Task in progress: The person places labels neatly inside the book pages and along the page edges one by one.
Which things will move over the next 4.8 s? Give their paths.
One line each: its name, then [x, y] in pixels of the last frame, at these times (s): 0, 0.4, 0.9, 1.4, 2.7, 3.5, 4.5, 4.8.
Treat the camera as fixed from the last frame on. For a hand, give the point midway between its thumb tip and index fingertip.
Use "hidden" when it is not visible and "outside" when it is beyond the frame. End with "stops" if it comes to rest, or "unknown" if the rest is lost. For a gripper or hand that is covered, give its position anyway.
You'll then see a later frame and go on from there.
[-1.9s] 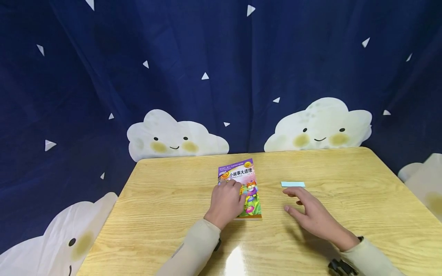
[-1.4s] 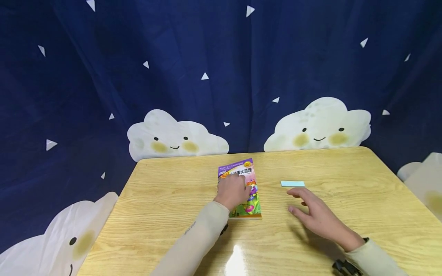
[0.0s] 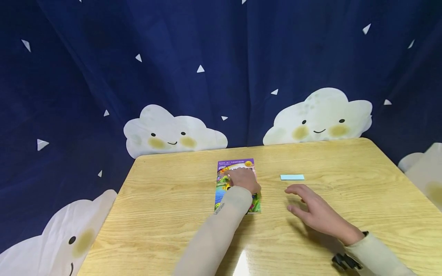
colorful children's storybook: [237, 186] [237, 186] [237, 186] [240, 185] [253, 184] [242, 182] stops
left hand: [253, 185] [255, 187] [254, 184] [246, 179] [241, 169] [217, 171] [205, 181] [224, 180]
right hand: [288, 199] [288, 200] [288, 199] [288, 199] [286, 200] [261, 204] [244, 208] [243, 208]

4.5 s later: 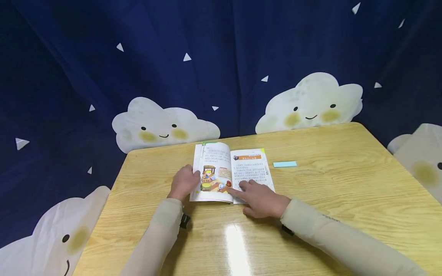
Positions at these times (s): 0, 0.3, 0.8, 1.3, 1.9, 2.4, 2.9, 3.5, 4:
left hand: [198, 174] [216, 172] [227, 170] [230, 173] [229, 174] [232, 175] [231, 179] [228, 179] [227, 180]
right hand: [238, 198] [236, 198] [248, 199] [256, 197] [266, 189] [269, 186] [271, 189] stops

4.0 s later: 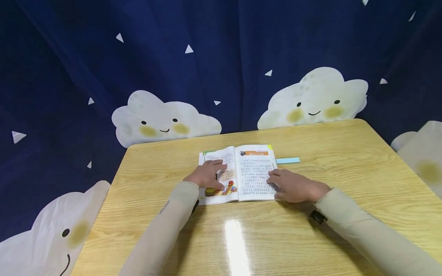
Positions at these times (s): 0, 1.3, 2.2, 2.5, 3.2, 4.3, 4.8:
left hand: [228, 176] [221, 174] [219, 177] stops
right hand: [272, 188] [273, 186] [280, 182] [283, 180] [292, 163] [294, 155] [291, 156]

